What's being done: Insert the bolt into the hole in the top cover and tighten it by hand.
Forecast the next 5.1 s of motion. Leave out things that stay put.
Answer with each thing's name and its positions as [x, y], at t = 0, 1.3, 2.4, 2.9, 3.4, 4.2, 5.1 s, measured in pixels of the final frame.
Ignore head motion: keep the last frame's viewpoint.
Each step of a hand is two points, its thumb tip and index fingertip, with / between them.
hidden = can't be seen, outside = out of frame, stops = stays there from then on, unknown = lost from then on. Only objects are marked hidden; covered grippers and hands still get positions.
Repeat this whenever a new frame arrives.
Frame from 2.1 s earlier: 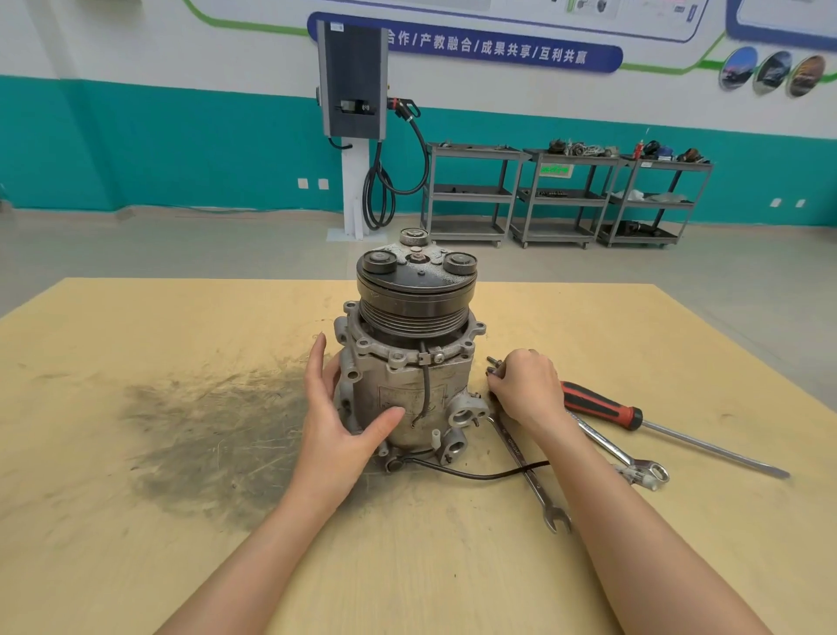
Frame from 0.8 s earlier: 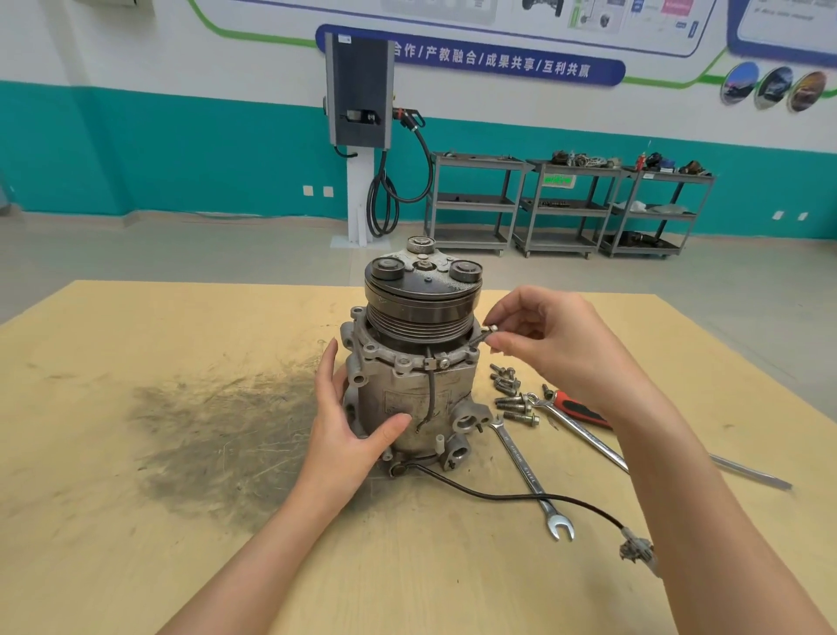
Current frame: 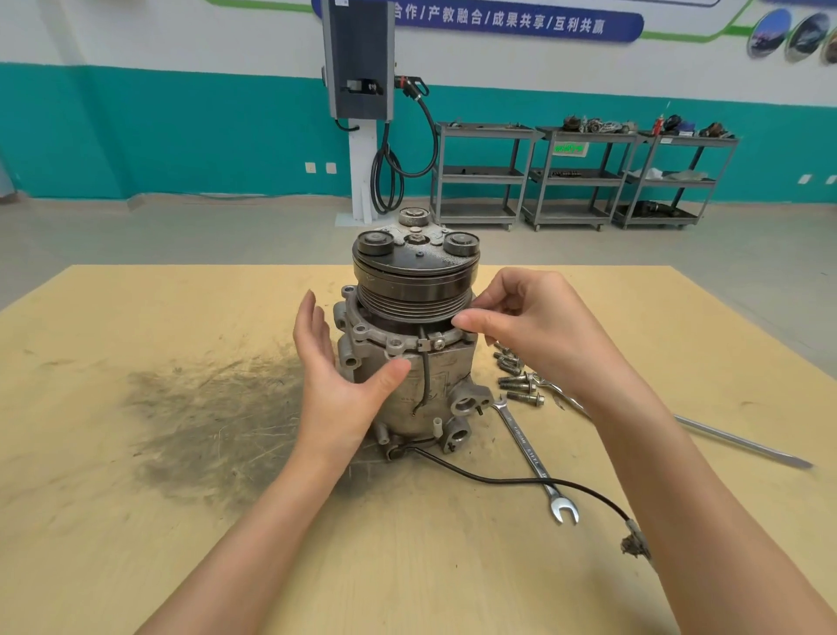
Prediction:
left hand: [412, 362]/[318, 287] [412, 331]/[339, 268] [416, 336]/[342, 278] [386, 321]/[324, 277] [415, 335]/[327, 278] [410, 341]/[332, 276] [413, 345]/[339, 274]

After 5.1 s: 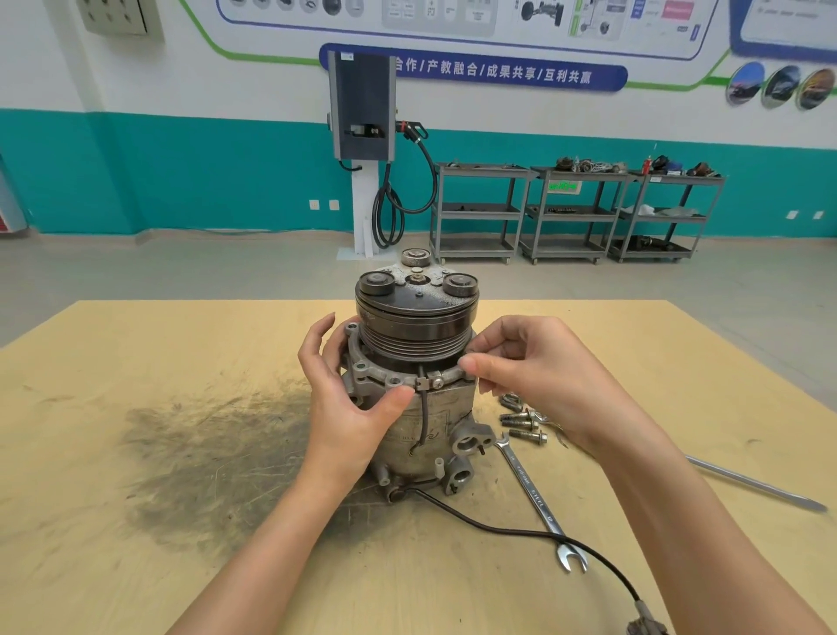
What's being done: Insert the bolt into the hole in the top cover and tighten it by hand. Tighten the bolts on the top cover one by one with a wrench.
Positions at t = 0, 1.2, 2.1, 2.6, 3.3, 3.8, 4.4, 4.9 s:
silver open-end wrench: [535, 499] [535, 499] [535, 499] [537, 496] [569, 353] [529, 332] [565, 302] [626, 281]
right hand: [453, 360]/[464, 358] [453, 364]/[469, 359] [459, 364]/[474, 356] [510, 466]/[538, 472] [551, 307]/[548, 331] [536, 308]/[520, 310] [582, 268]/[571, 291] [600, 279]/[567, 267]

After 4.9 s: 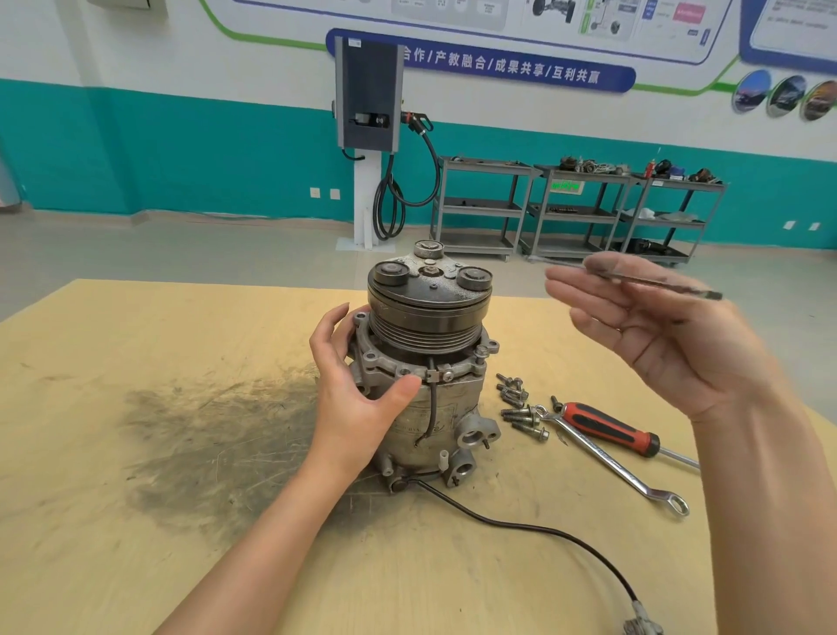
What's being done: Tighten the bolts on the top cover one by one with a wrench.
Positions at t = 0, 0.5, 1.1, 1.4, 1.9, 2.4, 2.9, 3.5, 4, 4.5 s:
silver open-end wrench: [647, 280] [554, 307] [540, 319] [540, 319] [534, 325] [571, 343] [516, 422] [469, 437] [587, 361] [557, 344]
right hand: [615, 278]/[583, 264] [564, 288]/[545, 294] [541, 301]/[536, 308] [538, 301]/[538, 307] [527, 317]/[530, 317] [573, 317]/[569, 336] [500, 351]/[497, 391] [410, 420]/[472, 393] [574, 292]/[530, 363] [547, 290]/[535, 340]

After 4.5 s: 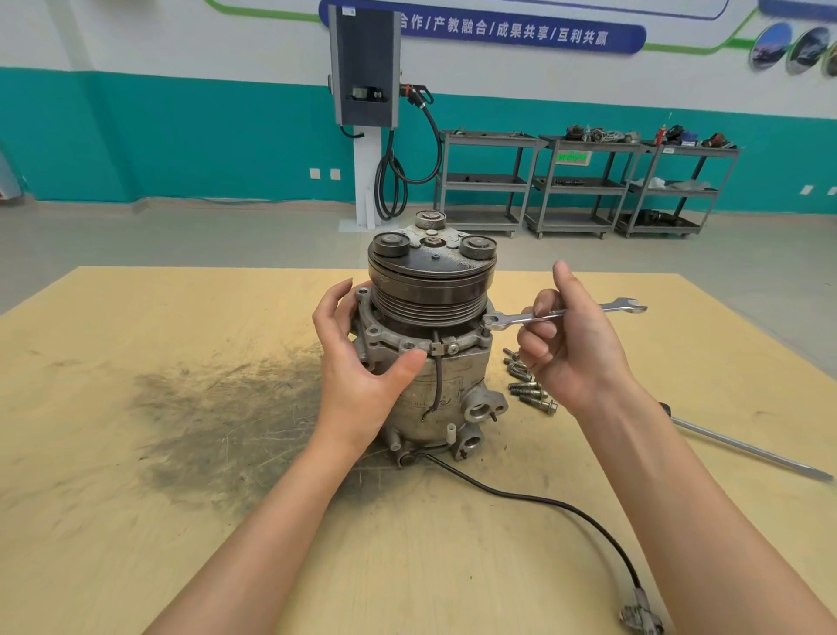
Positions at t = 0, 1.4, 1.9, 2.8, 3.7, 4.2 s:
silver open-end wrench: [565, 313] [591, 355] [597, 350] [594, 328] [641, 309] [590, 430]
left hand: [423, 350]/[361, 284] [426, 348]/[361, 283] [425, 348]/[358, 281] [425, 348]/[360, 282] [442, 373]/[358, 278] [458, 383]/[345, 265]
right hand: [554, 259]/[542, 311] [564, 288]/[528, 335] [551, 283]/[517, 327] [558, 280]/[528, 320] [574, 272]/[555, 286] [545, 415]/[553, 428]

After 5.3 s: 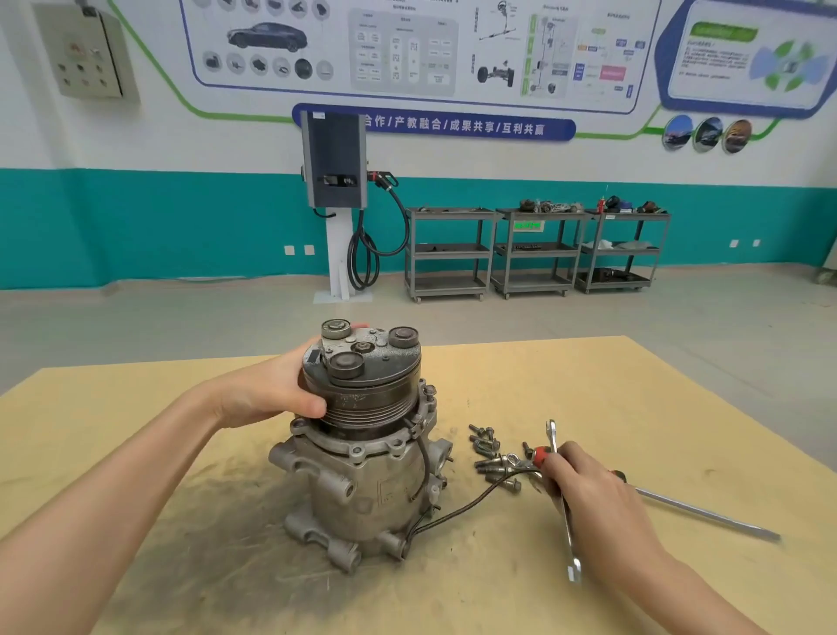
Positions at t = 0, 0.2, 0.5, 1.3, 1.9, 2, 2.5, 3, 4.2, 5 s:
metal AC compressor with pulley and cable: [366, 443] [365, 440] [354, 441] [327, 446] [346, 451] [358, 450] [366, 449] stops
silver open-end wrench: [562, 498] [524, 433] [468, 389] [474, 411] [483, 457] [482, 461] [469, 473] [516, 429] [467, 396] [462, 399]
short steel bolt: hidden hidden [439, 478] [439, 478] [439, 478] [439, 478] [440, 477] [473, 424] [427, 401] [426, 398]
left hand: [346, 427]/[367, 344] [339, 425]/[367, 357] [341, 432]/[349, 359] [348, 416]/[295, 352] [369, 409]/[304, 357] [382, 408]/[317, 358] [370, 458]/[287, 362] [347, 446]/[290, 381] [326, 449]/[284, 401] [327, 447]/[284, 402]
right hand: [565, 492]/[552, 484] [536, 431]/[521, 428] [482, 378]/[460, 378] [449, 403]/[445, 416] [467, 468]/[467, 470] [464, 474]/[467, 474] [435, 475]/[453, 463] [477, 430]/[483, 423] [428, 402]/[427, 392] [423, 398]/[427, 396]

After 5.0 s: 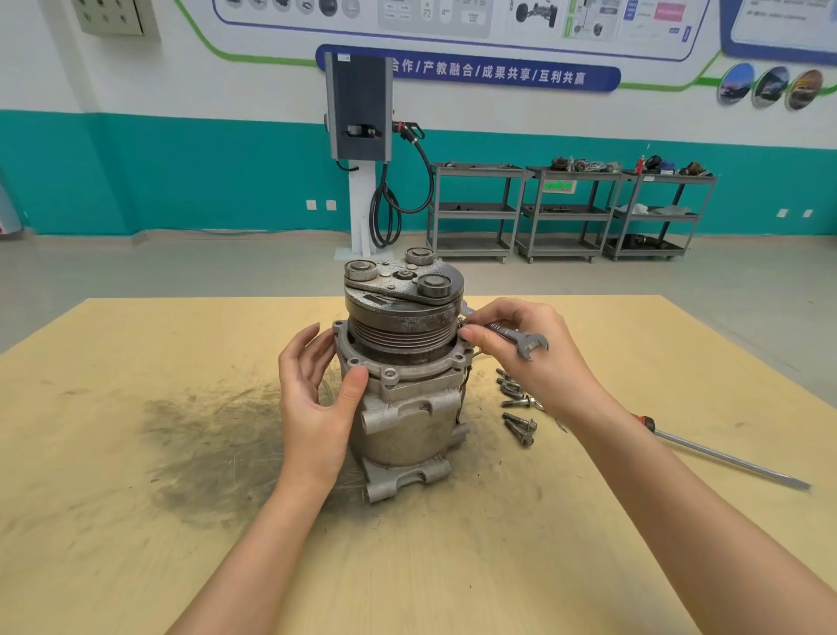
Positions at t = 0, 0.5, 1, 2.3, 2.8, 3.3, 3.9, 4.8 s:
silver open-end wrench: [500, 330] [509, 336] [537, 326] [497, 339] [505, 339] [503, 337] [493, 332] [491, 332]
right hand: [461, 328]/[464, 327] [472, 326]/[464, 322] [521, 305]/[511, 295] [460, 329]/[462, 330] stops

